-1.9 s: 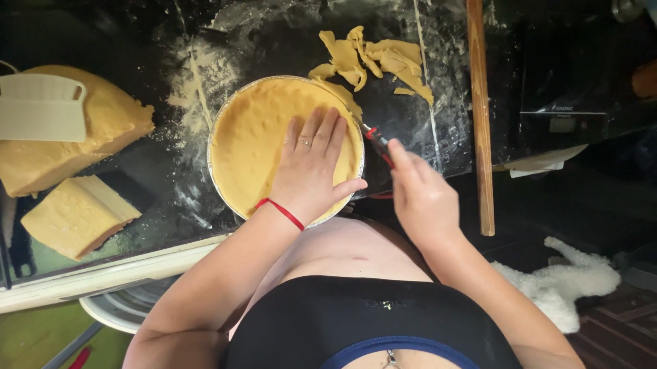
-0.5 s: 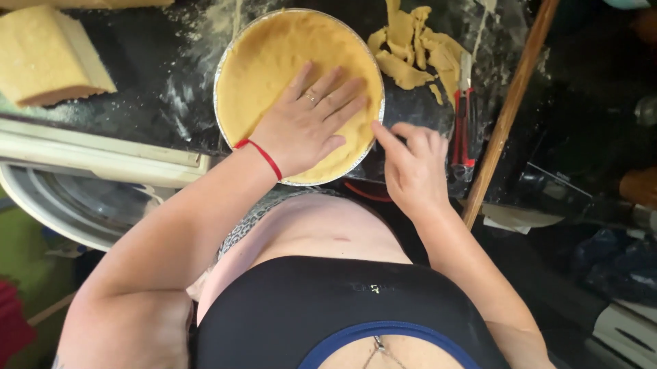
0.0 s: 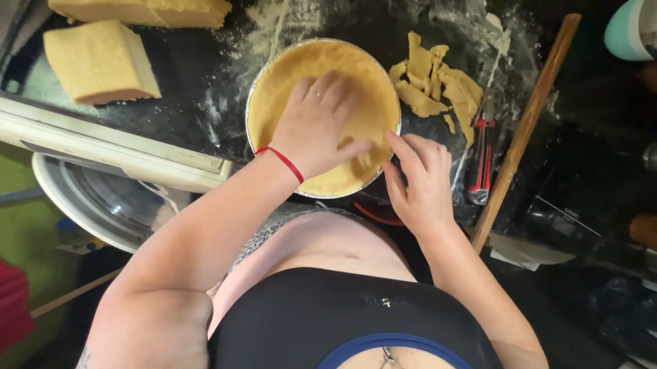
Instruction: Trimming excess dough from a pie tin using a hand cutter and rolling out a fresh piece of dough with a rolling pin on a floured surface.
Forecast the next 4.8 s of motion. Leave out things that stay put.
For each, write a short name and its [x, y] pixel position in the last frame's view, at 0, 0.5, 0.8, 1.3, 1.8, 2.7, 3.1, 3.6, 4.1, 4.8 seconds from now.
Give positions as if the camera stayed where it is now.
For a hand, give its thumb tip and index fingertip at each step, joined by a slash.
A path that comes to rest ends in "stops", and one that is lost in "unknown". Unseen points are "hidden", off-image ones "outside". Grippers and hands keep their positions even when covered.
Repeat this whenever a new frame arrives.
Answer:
foil pie tin lined with dough: [323, 118] [325, 115] [327, 116] [326, 110] [325, 115] [338, 133] [487, 196] [589, 194] [600, 191] [600, 191]
red and black utility knife: [483, 154] [483, 154] [483, 154] [483, 154] [483, 154] [483, 154] [483, 154] [483, 154] [483, 154] [480, 140]
bunch of dough scraps: [436, 84] [436, 84] [436, 84] [436, 84] [436, 84] [436, 84] [436, 84] [436, 84] [436, 84] [446, 108]
left hand: [374, 144]/[351, 96] [314, 54]/[336, 40] [307, 55]/[333, 42] [267, 24]/[289, 1] [257, 62]/[274, 58] [276, 82]/[277, 76] [461, 149]/[462, 152] [575, 145]/[569, 148] [490, 138]/[466, 90] [453, 128]/[442, 104]
right hand: [390, 158]/[389, 134] [401, 132]/[401, 107] [421, 127]/[421, 106] [393, 177]/[398, 159] [376, 181]/[379, 172] [387, 200]/[388, 203] [517, 264]/[519, 264] [626, 254]/[625, 256] [536, 266]/[536, 255] [464, 182]/[501, 159]

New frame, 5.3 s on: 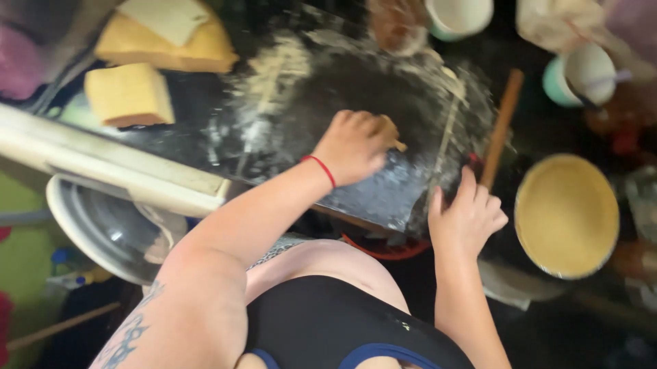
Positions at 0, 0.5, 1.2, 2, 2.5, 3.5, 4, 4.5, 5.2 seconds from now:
red and black utility knife: [473, 164] [470, 187] stops
bunch of dough scraps: [385, 133] [360, 142] [405, 150] [365, 102] [340, 71] [381, 126] [283, 88] [280, 67] [277, 41]
clear plastic bag with brown contents: [397, 26] [397, 26] [397, 26] [411, 11] [411, 20] [394, 22] stops
left hand: [389, 151]/[392, 135] [307, 133]/[292, 97] [380, 128]/[394, 113] outside outside [388, 140]/[384, 132] [301, 81]/[305, 85] [309, 113]/[297, 106] [182, 80]/[148, 45]
right hand: [437, 195]/[467, 170] [380, 166]/[400, 144] [392, 154]/[408, 139] [469, 56]/[475, 50] [330, 64]/[333, 68] [421, 200]/[421, 191] [417, 226]/[414, 215] [379, 185]/[382, 172] [374, 182]/[380, 172]

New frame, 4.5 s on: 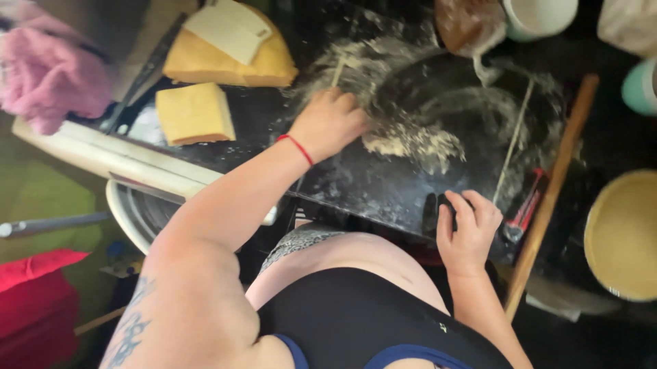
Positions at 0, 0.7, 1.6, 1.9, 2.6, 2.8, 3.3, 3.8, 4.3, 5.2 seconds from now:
bunch of dough scraps: [345, 82] [338, 52] stops
small block of dough: [195, 114] [195, 114] [208, 113] [209, 113] [211, 115] [205, 115] [212, 112] [155, 84] [224, 108] [437, 153]
teal flour bowl with white inside: [539, 14] [539, 14] [548, 19] [500, 101] [526, 100] [559, 95] [550, 91] stops
left hand: [371, 127]/[358, 119] [262, 109]/[227, 72] [236, 133]/[191, 78] [241, 133]/[198, 79] [230, 130]/[202, 91] [238, 139]/[195, 89] [241, 142]/[199, 87] [157, 95]/[119, 54] [242, 131]/[214, 74] [452, 197]/[472, 133]
right hand: [445, 203]/[449, 191] [440, 201]/[448, 191] [535, 68]/[549, 65] [517, 142]/[520, 135] [542, 141]/[528, 148] [558, 119]/[560, 118] [370, 175]/[381, 137] [389, 122]/[416, 84] [304, 162]/[316, 114] [508, 201]/[513, 195]

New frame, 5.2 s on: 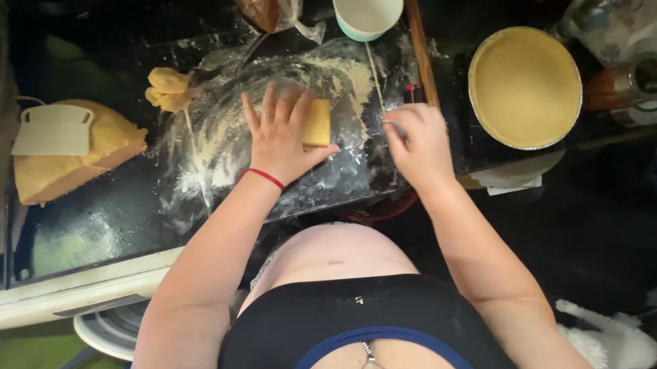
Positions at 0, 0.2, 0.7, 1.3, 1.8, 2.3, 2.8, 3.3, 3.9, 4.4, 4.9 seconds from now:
wooden rolling pin: [425, 72] [425, 72] [425, 72] [475, 108] [492, 86] [536, 66] [456, 64] [297, 121] [271, 141] [266, 142] [275, 150]
small block of dough: [308, 122] [315, 122] [322, 113] [367, 88] [337, 126] [373, 92] [237, 129] [286, 148] stops
left hand: [337, 153]/[312, 91] [362, 148]/[316, 69] [367, 123]/[329, 58] [387, 119]/[370, 42] [375, 157]/[360, 98] [411, 124]/[401, 67] [259, 138]/[238, 105] [271, 179]/[246, 123] [217, 116]/[196, 94] [212, 126]/[184, 99] [249, 172]/[227, 159]
right hand: [385, 127]/[382, 121] [415, 132]/[414, 121] [438, 148]/[448, 122] [462, 172]/[478, 132] [478, 188]/[514, 148] [500, 183]/[540, 150] [489, 164]/[505, 134] [402, 145]/[399, 125] [334, 97]/[341, 94] [326, 100]/[325, 80] [414, 145]/[400, 134]

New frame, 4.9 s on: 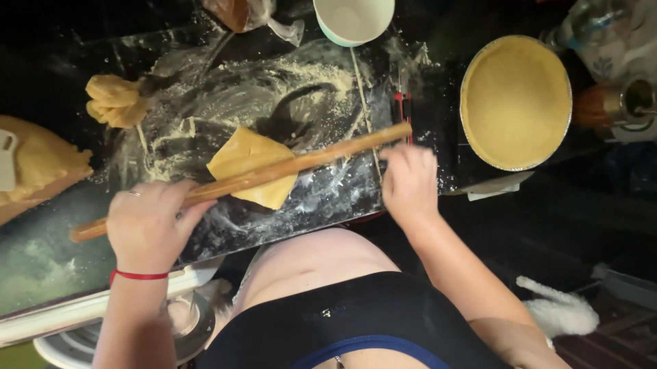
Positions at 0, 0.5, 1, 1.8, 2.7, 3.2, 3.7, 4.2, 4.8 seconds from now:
wooden rolling pin: [244, 181] [258, 157] [268, 177] [273, 157] [280, 209] [345, 253] [380, 243] [338, 231] [264, 167]
small block of dough: [255, 167] [255, 167] [255, 167] [255, 167] [264, 172] [311, 126] [340, 102] [261, 170] [255, 161]
left hand: [216, 203]/[190, 186] [208, 181]/[174, 179] [224, 124]/[208, 89] [230, 90]/[206, 37] [254, 168]/[288, 120] [321, 105]/[290, 122] [359, 130]/[357, 68] [277, 157]/[246, 106] [161, 141]/[119, 121]
right hand: [398, 167]/[384, 155] [404, 130]/[393, 116] [357, 165]/[363, 176] [356, 120]/[361, 101] [341, 216]/[352, 203] [416, 250]/[421, 241] [434, 244]/[442, 235] [393, 217]/[397, 207] [306, 110]/[317, 106]

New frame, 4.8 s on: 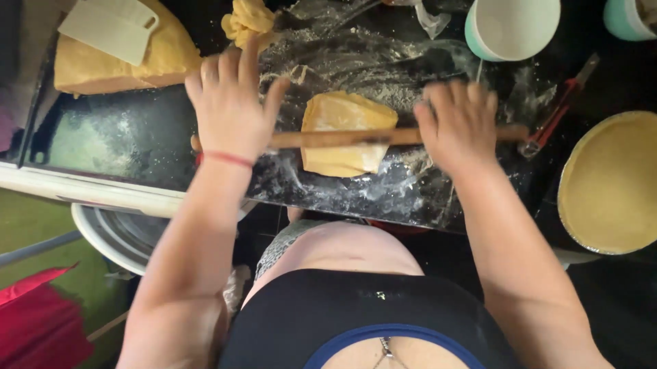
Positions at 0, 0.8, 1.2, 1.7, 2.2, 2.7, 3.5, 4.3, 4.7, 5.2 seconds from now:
wooden rolling pin: [359, 137] [353, 158] [361, 115] [386, 186] [402, 231] [414, 241] [385, 144] [392, 141] [390, 141] [389, 195]
small block of dough: [347, 133] [347, 133] [347, 133] [346, 134] [267, 115] [353, 117] [375, 131] stops
left hand: [290, 73]/[262, 39] [293, 145]/[270, 103] [319, 45]/outside [359, 129]/[383, 75] [265, 109]/[271, 43] [335, 111]/[328, 62] [320, 77]/[303, 32] [321, 94]/[311, 51] [330, 96]/[307, 49] [384, 108]/[406, 51]
right hand: [422, 102]/[429, 102] [415, 180]/[428, 145] [425, 95]/[446, 58] [430, 211]/[438, 199] [449, 244]/[455, 237] [458, 254]/[466, 245] [446, 117]/[464, 85] [447, 121]/[457, 99] [438, 131]/[459, 106] [437, 217]/[444, 210]

